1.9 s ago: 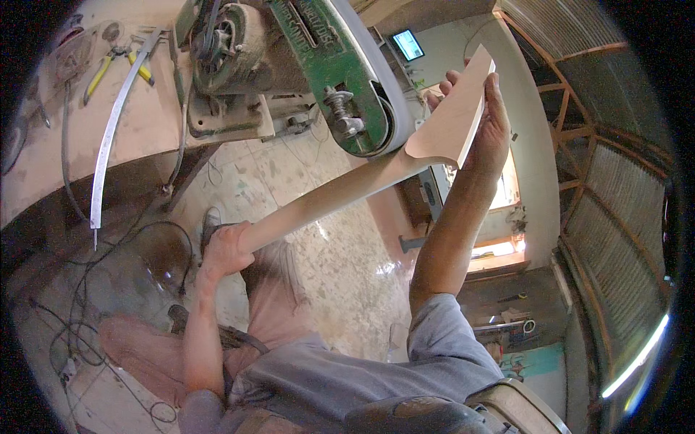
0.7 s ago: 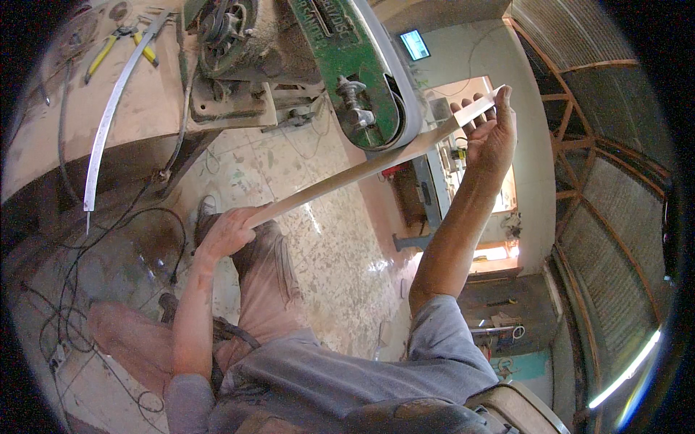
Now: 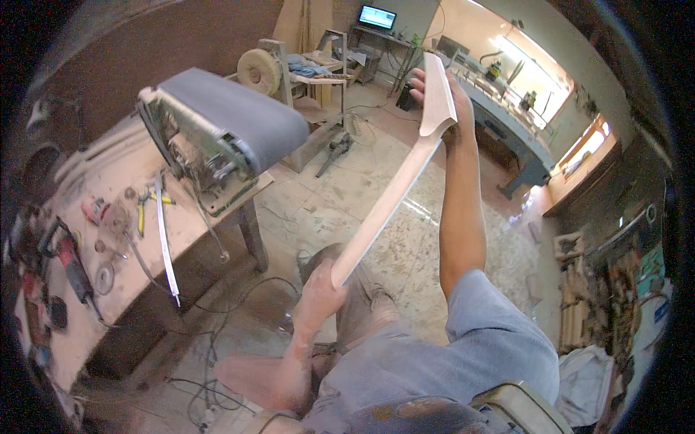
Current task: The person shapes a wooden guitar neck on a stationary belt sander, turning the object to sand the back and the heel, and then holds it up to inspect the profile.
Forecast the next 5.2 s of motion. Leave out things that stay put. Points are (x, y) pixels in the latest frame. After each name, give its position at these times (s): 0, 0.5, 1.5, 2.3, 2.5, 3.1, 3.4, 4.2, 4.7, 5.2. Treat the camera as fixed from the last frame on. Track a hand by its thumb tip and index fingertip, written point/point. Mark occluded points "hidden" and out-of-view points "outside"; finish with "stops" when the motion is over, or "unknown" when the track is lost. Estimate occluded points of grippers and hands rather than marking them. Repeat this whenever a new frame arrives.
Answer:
wooden guitar neck: (393, 195) (393, 195) (395, 190) (332, 181) (325, 186) (319, 191) (320, 189) (330, 177) (338, 180) (328, 181)
left hand: (342, 285)/(333, 268) (345, 281)/(329, 272) (358, 285)/(341, 277) (311, 270)/(291, 261) (312, 269)/(291, 259) (312, 268)/(296, 255) (309, 267)/(300, 250) (322, 256)/(320, 236) (336, 256)/(332, 238) (324, 256)/(313, 247)
right hand: (449, 72)/(427, 67) (453, 132)/(422, 125) (444, 140)/(412, 134) (367, 40)/(339, 32) (350, 43)/(327, 38) (328, 51)/(317, 42) (327, 46)/(321, 38) (332, 32)/(343, 37) (328, 38)/(367, 37) (323, 40)/(324, 46)

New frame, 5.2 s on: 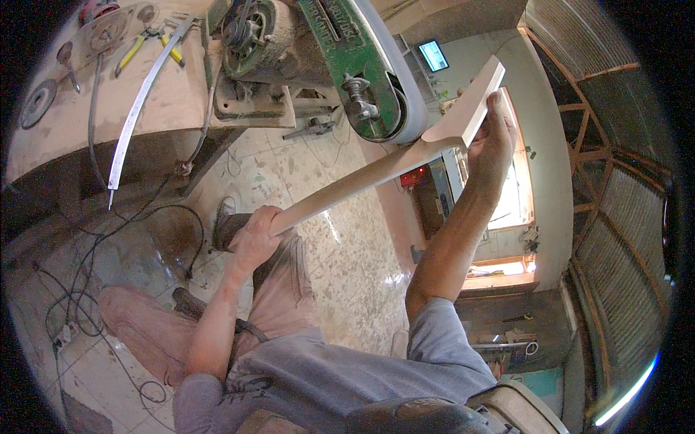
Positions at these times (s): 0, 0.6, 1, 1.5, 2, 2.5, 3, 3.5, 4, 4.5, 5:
wooden guitar neck: (367, 177) (366, 178) (369, 176) (372, 187) (390, 208) (399, 211) (404, 179) (374, 171) (376, 170) (374, 169) (385, 170)
left hand: (281, 230)/(279, 214) (274, 233)/(278, 215) (294, 237)/(293, 218) (300, 257)/(299, 245) (300, 262)/(317, 235) (301, 270)/(312, 240) (272, 230)/(286, 199) (272, 218)/(290, 188) (296, 221)/(303, 191) (299, 229)/(298, 204) (307, 228)/(307, 218)
right hand: (494, 95)/(475, 88) (495, 92)/(474, 80) (496, 90)/(481, 88) (482, 100)/(509, 126) (456, 198)/(434, 175) (464, 203)/(445, 177) (537, 122)/(511, 96) (511, 89)/(491, 82) (519, 79)/(498, 80) (505, 78)/(496, 89) (515, 89)/(519, 111)

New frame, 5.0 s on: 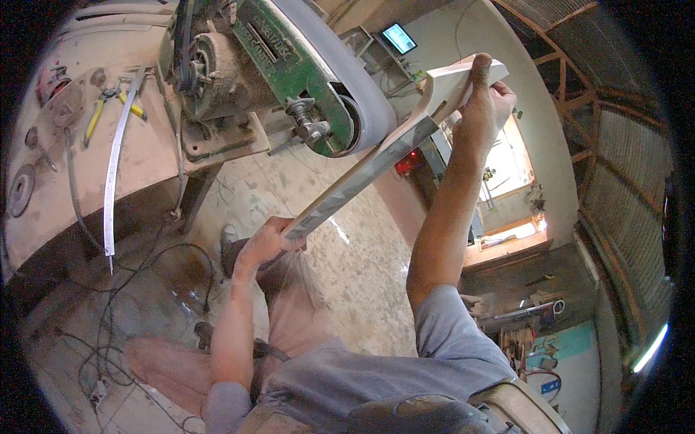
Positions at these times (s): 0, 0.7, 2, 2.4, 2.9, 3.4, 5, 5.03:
wooden guitar neck: (364, 173) (359, 187) (436, 193) (444, 240) (457, 203) (440, 133) (426, 106) (427, 105)
left hand: (304, 244)/(303, 233) (298, 259)/(307, 251) (419, 217)/(436, 193) (419, 227)/(393, 206) (395, 241)/(381, 238) (381, 201)/(364, 197) (361, 189)/(367, 199) (361, 189)/(367, 200)
right hand: (478, 57)/(489, 79) (463, 75)/(493, 97) (429, 218)/(426, 204) (447, 264)/(449, 233) (519, 189)/(505, 152) (524, 87)/(484, 54) (491, 24)/(443, 21) (490, 23)/(443, 21)

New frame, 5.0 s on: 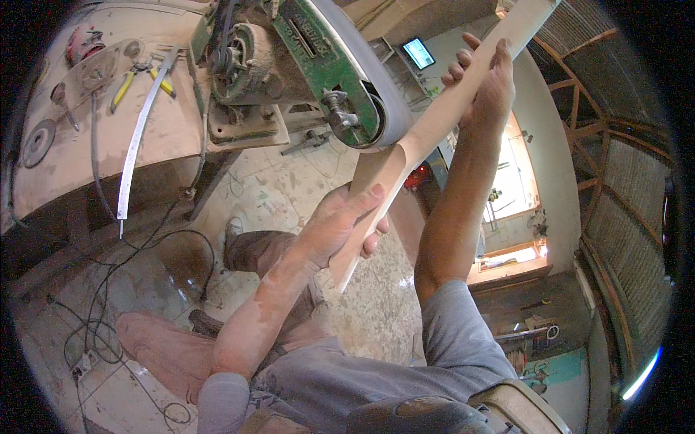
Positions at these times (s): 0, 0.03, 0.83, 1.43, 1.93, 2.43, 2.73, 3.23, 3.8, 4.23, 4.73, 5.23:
wooden guitar neck: (443, 115) (444, 115) (438, 110) (437, 136) (444, 173) (448, 168) (442, 144) (442, 134) (435, 141) (423, 177) (419, 168) (413, 150)
left hand: (378, 185)/(380, 197) (377, 186)/(380, 197) (368, 181)/(380, 198) (383, 201)/(377, 212) (386, 240)/(366, 239) (376, 232)/(355, 231) (355, 204)/(343, 209) (348, 178)/(338, 198) (352, 209)/(332, 216) (342, 247)/(316, 252) (295, 239)/(269, 241) (161, 232)/(119, 227)
right hand: (507, 46)/(465, 40) (506, 45)/(464, 40) (491, 32)/(456, 38) (480, 78)/(456, 79) (489, 135)/(469, 130) (491, 138)/(477, 127) (499, 108)/(487, 103) (521, 82)/(514, 84) (506, 101)/(487, 93) (485, 149)/(458, 137) (466, 162)/(443, 140) (465, 160)/(448, 139)

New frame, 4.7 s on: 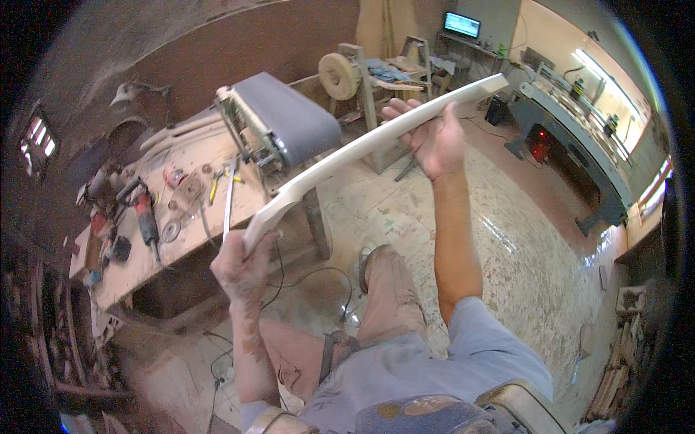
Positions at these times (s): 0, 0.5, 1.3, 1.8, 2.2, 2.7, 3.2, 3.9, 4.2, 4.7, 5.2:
wooden guitar neck: (361, 148) (329, 143) (321, 147) (306, 121) (320, 113) (321, 110) (318, 109) (318, 108) (319, 107) stops
left hand: (271, 233)/(253, 236) (203, 239)/(197, 243) (192, 238)/(202, 254) (208, 196)/(192, 199) (244, 172)/(231, 153) (254, 133)/(248, 143) (252, 143)/(244, 154) (252, 143)/(242, 143) (256, 141)/(242, 138) (254, 142)/(248, 130) (245, 143)/(239, 155)
right hand: (453, 103)/(411, 102) (428, 105)/(402, 100) (428, 101)/(396, 95) (424, 67)/(411, 74) (405, 72)/(398, 77) (403, 80)/(392, 75) (391, 74)/(378, 72) (393, 77)/(384, 75) stops

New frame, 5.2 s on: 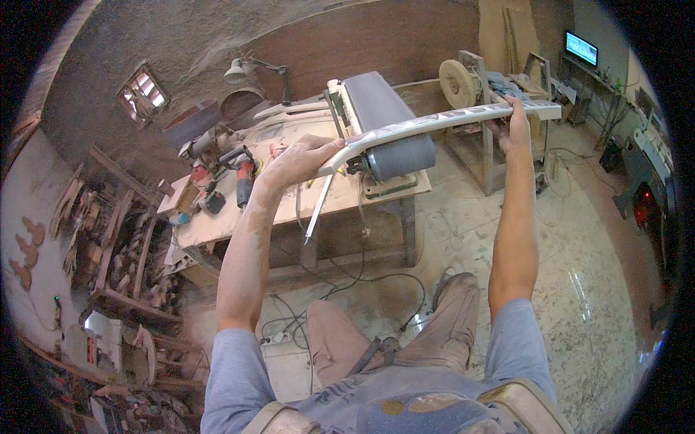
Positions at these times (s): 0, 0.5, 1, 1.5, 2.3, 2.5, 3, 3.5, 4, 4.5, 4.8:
wooden guitar neck: (426, 124) (425, 123) (424, 120) (422, 124) (413, 156) (412, 159) (410, 165) (418, 184) (454, 221) (500, 190) (420, 174)
left hand: (341, 144)/(336, 152) (344, 142)/(340, 146) (343, 141)/(341, 139) (334, 153)/(336, 153) (302, 194)/(333, 211) (302, 199)/(332, 214) (303, 232)/(327, 210) (299, 225)/(331, 211) (329, 259)/(350, 249) (420, 262)/(424, 230) (424, 197)/(438, 188)
right hand: (508, 97)/(499, 98) (509, 98)/(501, 97) (503, 99)/(497, 96) (510, 92)/(499, 92) (539, 90)/(535, 99) (540, 91)/(535, 100) (536, 98)/(532, 105) (547, 116)/(538, 119) (590, 140)/(573, 133) (620, 206)/(607, 183) (515, 264)/(492, 255)

